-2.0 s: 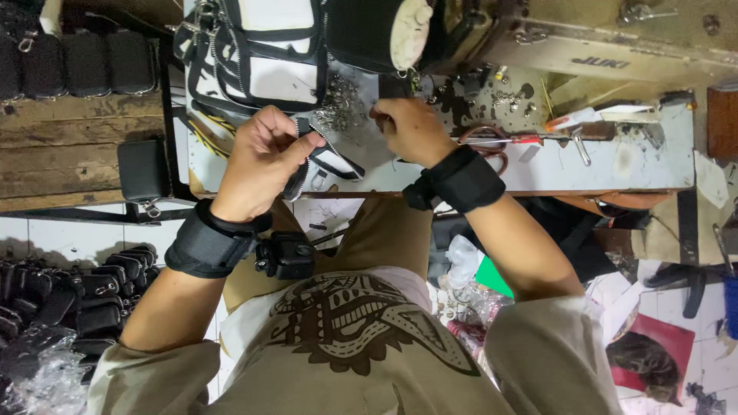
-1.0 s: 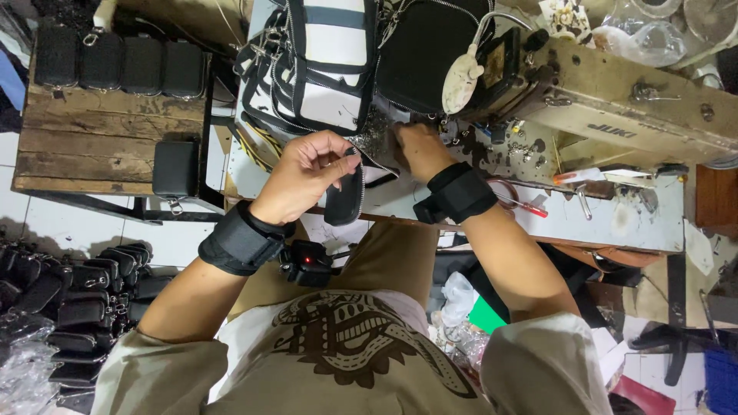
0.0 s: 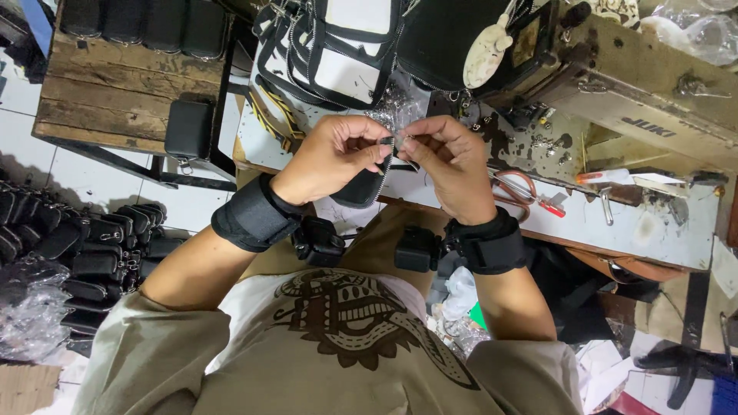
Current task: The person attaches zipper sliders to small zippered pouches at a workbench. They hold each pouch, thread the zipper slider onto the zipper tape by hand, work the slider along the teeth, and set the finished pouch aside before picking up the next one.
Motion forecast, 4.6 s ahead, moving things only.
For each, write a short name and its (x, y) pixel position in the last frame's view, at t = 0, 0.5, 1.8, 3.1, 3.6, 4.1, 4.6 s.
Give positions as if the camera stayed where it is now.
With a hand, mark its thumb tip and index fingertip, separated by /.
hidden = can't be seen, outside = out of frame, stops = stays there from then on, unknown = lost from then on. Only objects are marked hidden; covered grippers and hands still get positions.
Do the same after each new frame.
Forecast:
black zippered pouch: (362, 182) (363, 186) (368, 166) (370, 173) (367, 178) (371, 177) (374, 175)
metal zipper slider: (397, 142) (394, 143) (388, 143) (384, 146) (376, 152) stops
left hand: (392, 151)/(397, 143) (393, 153)/(397, 142) (380, 145)/(380, 147) (377, 150)/(380, 148) (370, 143)/(373, 151) (373, 146)/(376, 153) (370, 138)/(372, 155)
right hand: (407, 143)/(410, 130) (402, 141)/(400, 131) (403, 150)/(399, 153) (381, 159)/(393, 154) (379, 157)/(383, 159) stops

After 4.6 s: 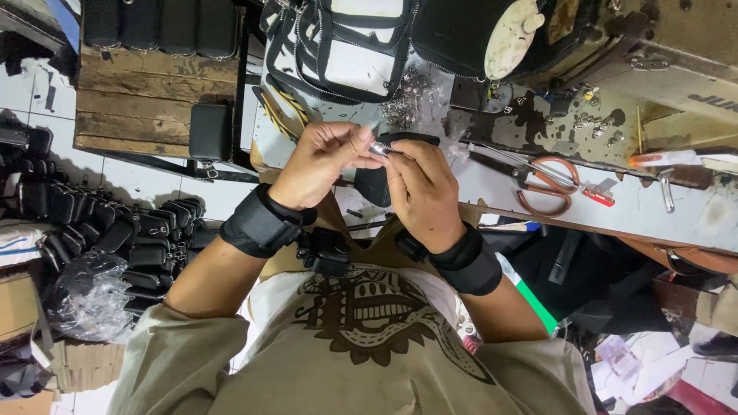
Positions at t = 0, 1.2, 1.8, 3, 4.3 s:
black zippered pouch: (381, 173) (363, 171) (358, 160) (357, 177) (372, 153)
metal zipper slider: (379, 148) (385, 142) (383, 128) (388, 157) (378, 207)
red-handled screwdriver: (582, 191) (582, 191) (594, 189) (550, 178) (530, 201)
left hand: (374, 132)/(379, 150) (378, 135)/(384, 139) (379, 119)/(378, 131) (391, 140)/(393, 148) (392, 160)/(360, 116)
right hand: (387, 156)/(389, 155) (482, 143)/(483, 135) (530, 161)/(529, 156) (427, 162)/(423, 157) (372, 203)/(395, 202)

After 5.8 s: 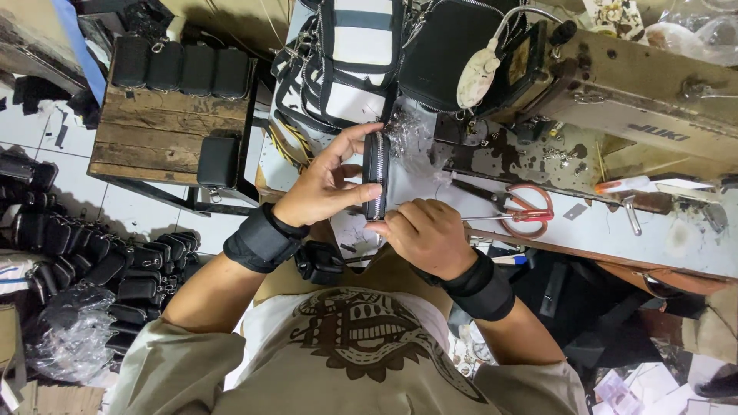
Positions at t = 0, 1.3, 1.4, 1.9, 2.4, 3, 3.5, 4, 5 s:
black zippered pouch: (375, 173) (373, 166) (372, 165) (367, 159) (366, 162) (373, 166) (358, 149) (374, 149) (372, 155)
metal zipper slider: (379, 226) (386, 222) (388, 221) (387, 216) (378, 203) (381, 192) (375, 167) (394, 183) (393, 177)
red-handled screwdriver: (513, 217) (522, 216) (519, 221) (511, 221) (508, 223) (503, 225) (502, 232) (547, 234) (544, 207)
left hand: (380, 189)/(376, 123) (383, 187)/(374, 109) (384, 185)/(372, 107) (384, 168)/(370, 107) (371, 153)/(365, 123) (380, 149)/(370, 134) (356, 110)/(358, 108) (386, 165)/(373, 102) (377, 148)/(373, 112)
right hand: (373, 223)/(393, 220) (381, 227)/(399, 217) (381, 227)/(398, 215) (375, 236)/(399, 214) (396, 218)/(393, 212) (390, 200)/(400, 207) (372, 222)/(386, 232) (429, 188)/(434, 189) (458, 177)/(460, 179)

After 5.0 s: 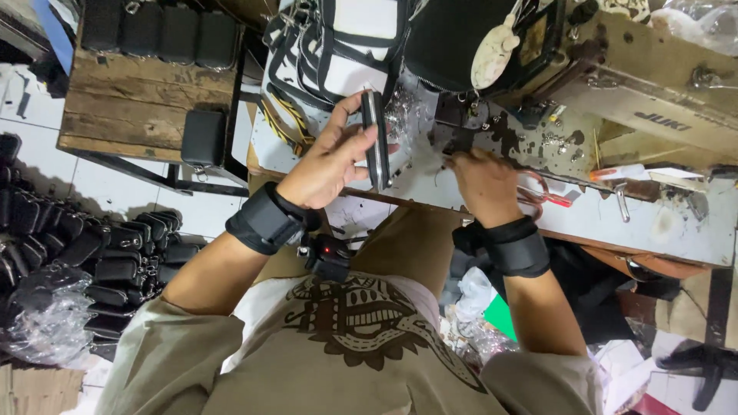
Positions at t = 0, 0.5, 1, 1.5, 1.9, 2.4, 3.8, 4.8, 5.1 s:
black zippered pouch: (376, 138) (370, 134) (372, 141) (376, 151) (391, 178) (377, 190) (389, 200) (380, 166) (380, 174)
metal zipper slider: (396, 162) (395, 159) (393, 180) (397, 193) hidden hidden hidden hidden hidden
left hand: (384, 132)/(376, 94) (359, 115)/(364, 96) (361, 131)/(371, 103) (374, 158)/(371, 95) (386, 219)/(391, 135) (384, 166)/(384, 148) (403, 177)/(392, 183) (371, 141)/(366, 150) (376, 158)/(377, 148)
right hand: (457, 163)/(459, 165) (433, 173)/(442, 160) (385, 205)/(391, 195) (387, 208)/(398, 197) (395, 172)/(399, 154) (380, 184)/(390, 170) (402, 163)/(392, 177) (550, 151)/(560, 150) (560, 157)/(560, 155)

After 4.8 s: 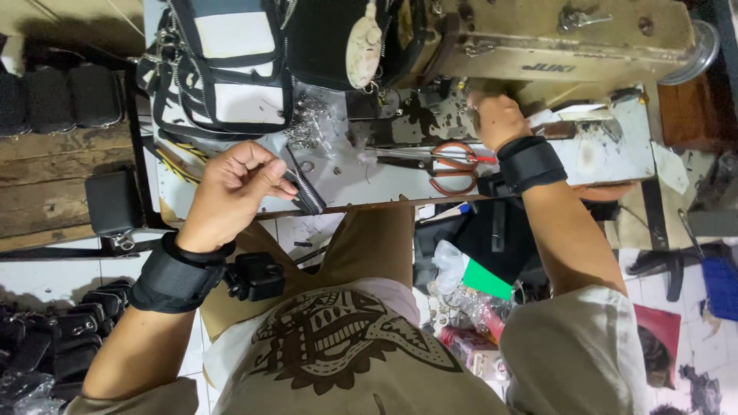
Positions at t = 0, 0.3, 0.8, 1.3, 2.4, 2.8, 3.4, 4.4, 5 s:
black zippered pouch: (300, 184) (302, 192) (291, 201) (296, 205) (303, 200) (305, 201) (301, 199) (304, 192) (308, 192)
metal zipper slider: hidden hidden hidden (302, 166) (308, 166) (306, 175) (297, 186) (290, 179) (292, 182)
left hand: (282, 163)/(282, 173) (292, 178)/(292, 168) (293, 177)/(298, 170) (299, 185)/(307, 177) (293, 179)/(300, 178) (292, 180)/(299, 181) (293, 186)/(297, 191) (283, 165)/(292, 177) (290, 172)/(295, 182)
right hand: (475, 120)/(483, 117) (484, 123)/(484, 121) (431, 166)/(428, 154) (308, 171)/(301, 155) (319, 176)/(310, 176) (315, 184)/(319, 181) (306, 198)/(314, 197) (299, 192)/(301, 175) (300, 189)/(300, 177)

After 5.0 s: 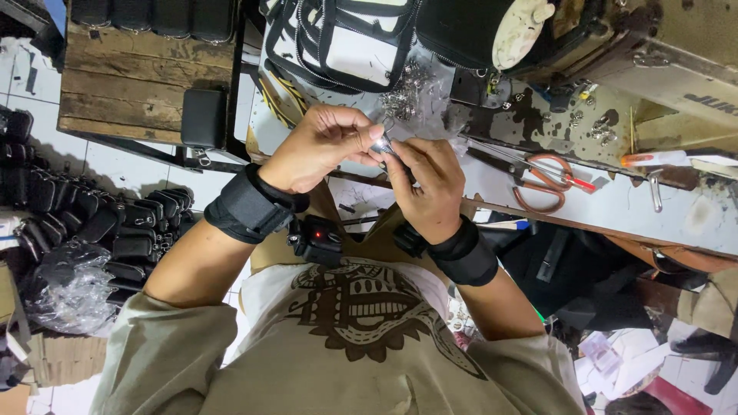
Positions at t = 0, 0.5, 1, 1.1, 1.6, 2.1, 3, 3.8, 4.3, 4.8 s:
black zippered pouch: (394, 159) (395, 159) (395, 160) (395, 160) (392, 163) (382, 155) (375, 155) (378, 155) (380, 157) (382, 165)
metal zipper slider: (382, 144) (382, 145) (381, 146) (380, 145) (382, 157) (377, 145) (377, 129) (385, 130) (391, 134) (398, 148)
left hand: (385, 133)/(384, 144) (385, 130)/(384, 145) (385, 132)/(381, 152) (384, 138)/(380, 152) (390, 149)/(388, 158) (378, 120)/(376, 147) (371, 122)/(373, 134) (378, 124)/(380, 132) (382, 126)/(385, 137) (390, 137)/(391, 150)
right hand: (387, 153)/(392, 141) (386, 155)/(394, 139) (381, 159)/(392, 142) (382, 157)/(393, 140) (382, 160)/(389, 153) (376, 159)/(387, 146) (423, 147)/(424, 132) (494, 148)/(490, 149) (487, 147)/(474, 143) (448, 158)/(431, 156)

